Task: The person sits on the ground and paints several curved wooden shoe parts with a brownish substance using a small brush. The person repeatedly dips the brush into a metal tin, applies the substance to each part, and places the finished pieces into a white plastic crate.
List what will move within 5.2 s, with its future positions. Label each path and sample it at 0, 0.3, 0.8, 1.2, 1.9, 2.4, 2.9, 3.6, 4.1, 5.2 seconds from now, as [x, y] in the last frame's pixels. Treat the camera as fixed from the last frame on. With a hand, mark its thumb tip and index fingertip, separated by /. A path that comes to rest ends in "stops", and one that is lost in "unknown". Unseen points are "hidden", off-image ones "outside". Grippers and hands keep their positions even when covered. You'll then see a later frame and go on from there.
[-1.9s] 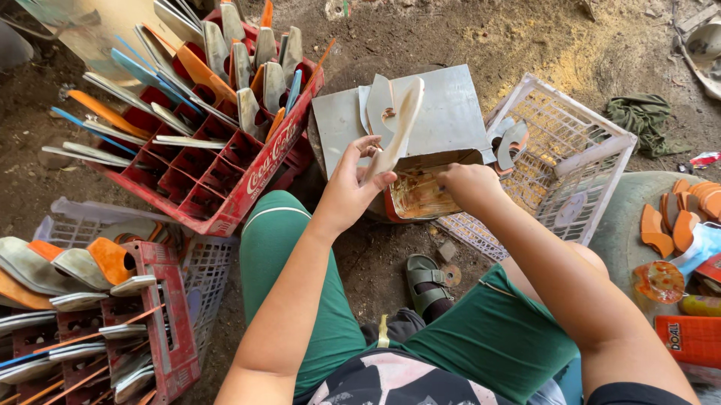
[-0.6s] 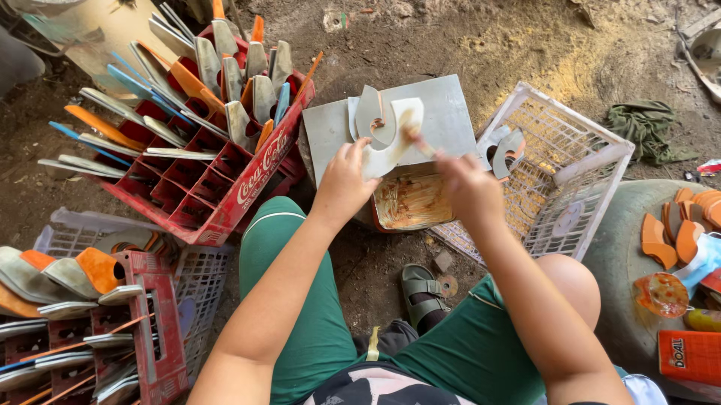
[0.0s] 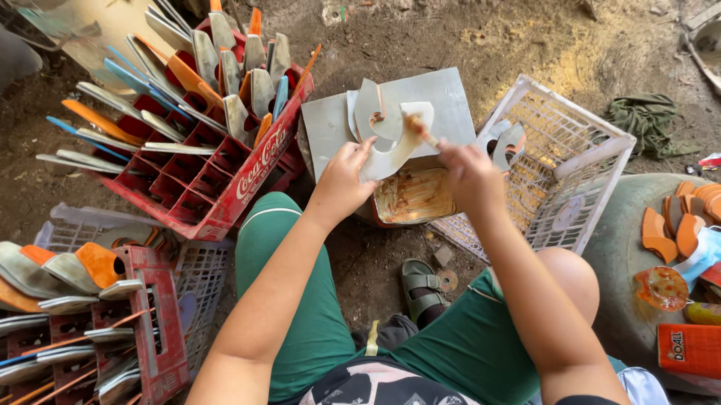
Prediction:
curved white shoe part: [403, 147] [404, 149] [400, 148] [407, 152] [404, 163] [400, 167] [403, 170] [404, 159] [405, 161] [402, 148]
small glue brush: [430, 138] [430, 143] [430, 154] [454, 137] [437, 148] [422, 165] [433, 154] [450, 140] [442, 155] [457, 139]
left hand: [375, 184]/[374, 138] [375, 185]/[374, 139] [368, 187]/[370, 139] [371, 191]/[375, 143] [367, 194]/[376, 150] [364, 190]/[372, 148] [360, 195]/[375, 156] [364, 194]/[373, 150] [367, 195]/[373, 147] [371, 191]/[370, 141]
right hand: [444, 164]/[434, 156] [451, 166]/[443, 161] [453, 167]/[448, 159] [472, 153]/[473, 142] [458, 158]/[457, 159] [454, 168]/[448, 161] [451, 168]/[453, 158] [468, 160]/[471, 150] [468, 164]/[467, 155] [469, 157]/[469, 150]

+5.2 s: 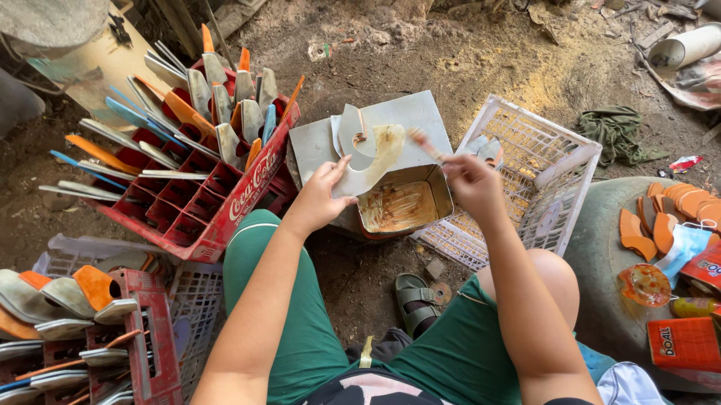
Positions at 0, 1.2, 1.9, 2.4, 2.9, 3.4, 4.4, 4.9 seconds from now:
curved white shoe part: [381, 161] [367, 144] [368, 143] [368, 145] [363, 141] [378, 135] [375, 127] [369, 128]
small glue brush: [431, 150] [414, 191] [417, 203] [394, 192] [433, 172] [374, 188] [396, 165] [437, 152]
left hand: [355, 204]/[351, 157] [352, 191]/[334, 148] [351, 189]/[332, 146] [352, 188]/[333, 145] [357, 191]/[329, 144] [361, 184]/[348, 139] [368, 176]/[322, 133] [376, 173]/[326, 133]
right hand: [444, 165]/[443, 159] [432, 194]/[428, 194] [425, 208]/[426, 201] [415, 195]/[406, 188] [447, 191]/[448, 176] [402, 192]/[399, 187] [412, 186]/[405, 174] [439, 176]/[434, 170]

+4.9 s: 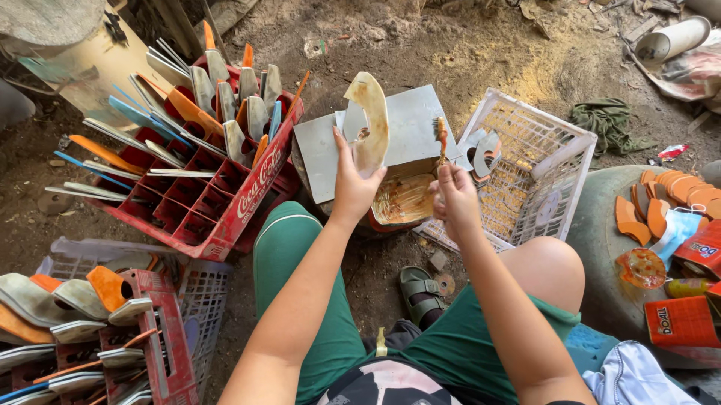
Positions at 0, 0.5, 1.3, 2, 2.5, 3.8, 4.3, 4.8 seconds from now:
curved white shoe part: [376, 124] [389, 128] [422, 118] [408, 201] [347, 171] [364, 164] [383, 161] [385, 160]
small glue brush: [443, 146] [420, 154] [466, 144] [446, 142] [427, 163] [445, 165] [403, 169] [422, 157]
left hand: [383, 168]/[333, 129] [400, 163]/[354, 140] [418, 209]/[395, 143] [380, 188]/[394, 204] [325, 182]/[344, 182] [345, 170]/[365, 171] [368, 166]/[382, 170] [371, 167]/[382, 171]
right hand: [446, 170]/[439, 164] [399, 181]/[401, 172] [428, 170]/[426, 158] [454, 176]/[444, 176] [442, 172]/[439, 173] [462, 185]/[459, 169] [422, 189]/[418, 169] [433, 177]/[430, 161]

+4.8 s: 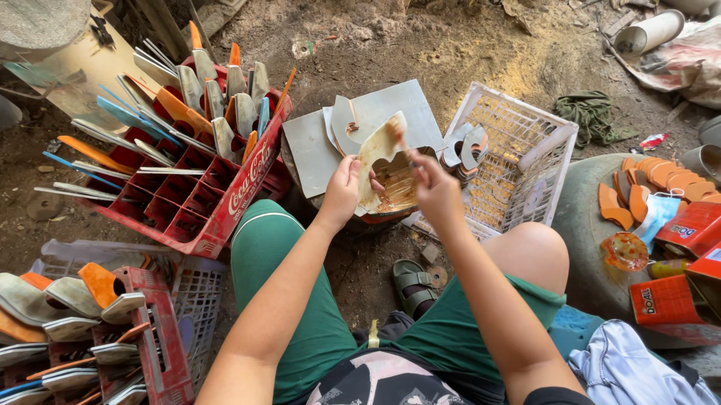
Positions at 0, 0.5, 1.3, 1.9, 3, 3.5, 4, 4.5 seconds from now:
curved white shoe part: [372, 155] [368, 154] [376, 156] [366, 149] [351, 145] [365, 150] [353, 146] [364, 149]
small glue brush: [408, 151] [400, 164] [429, 138] [414, 156] [404, 182] [378, 149] [404, 192] [399, 178]
left hand: [359, 162]/[370, 166] [353, 159]/[366, 164] [359, 161]/[371, 165] [349, 157]/[364, 162] [334, 156]/[352, 157] [353, 156]/[367, 157] [338, 157]/[354, 156] [355, 175]/[361, 165]
right hand: [420, 170]/[417, 154] [420, 185]/[415, 168] [437, 161]/[435, 147] [433, 170]/[430, 156] [415, 183]/[410, 176] [403, 165]/[396, 155] [418, 198]/[415, 190] [411, 181]/[402, 176]

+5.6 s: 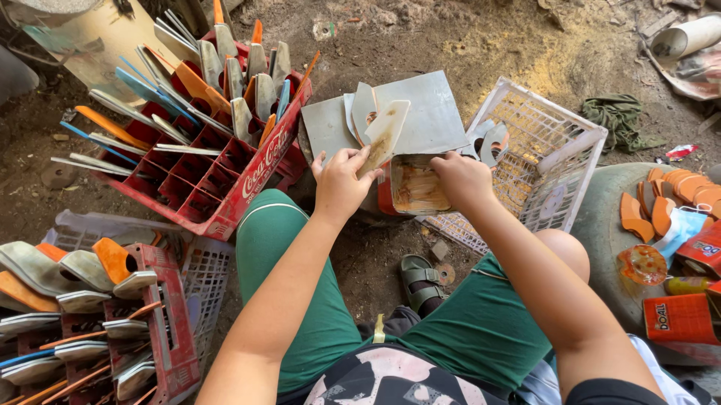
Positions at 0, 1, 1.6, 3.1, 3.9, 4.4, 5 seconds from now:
curved white shoe part: [382, 139] [397, 143] [394, 135] [383, 136] [401, 136] [403, 135] [392, 133]
small glue brush: hidden [418, 160] [414, 169] hidden [427, 134] [431, 125] [408, 141]
left hand: [380, 174]/[370, 150] [388, 174]/[385, 152] [385, 169]/[381, 147] [373, 169]/[368, 146] [384, 167]/[383, 146] stops
right hand: [441, 176]/[434, 170] [438, 175]/[435, 164] [441, 176]/[437, 165] [447, 177]/[441, 172] [435, 163]/[426, 144] [429, 153]/[421, 138] [431, 156]/[422, 142]

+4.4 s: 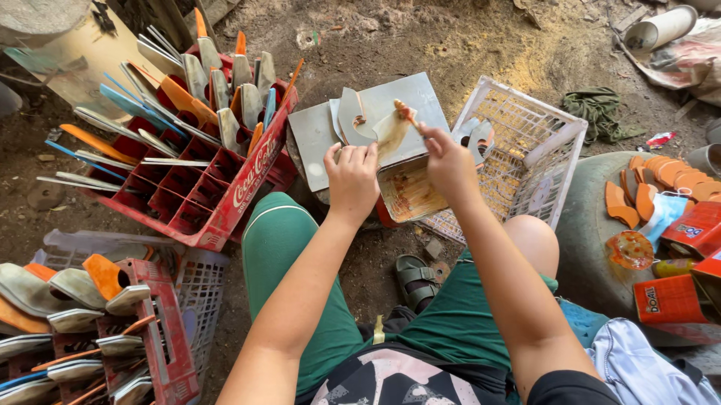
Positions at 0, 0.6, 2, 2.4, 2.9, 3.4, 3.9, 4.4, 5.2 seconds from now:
curved white shoe part: [390, 135] [379, 134] [376, 135] [379, 136] [374, 135] [377, 136] [380, 138] [387, 136] [375, 134]
small glue brush: [416, 124] [395, 141] hidden hidden [419, 181] [404, 138] [402, 134] [399, 156] [397, 169]
open metal glue tin: [415, 191] [415, 191] [423, 204] [408, 188] stops
right hand: [416, 151]/[408, 137] [419, 155]/[409, 141] [420, 197]/[418, 197] [409, 173]/[406, 169] [442, 184]/[435, 175] [414, 162]/[409, 152] [413, 154]/[408, 147] [426, 172]/[414, 163] [417, 179]/[410, 171]

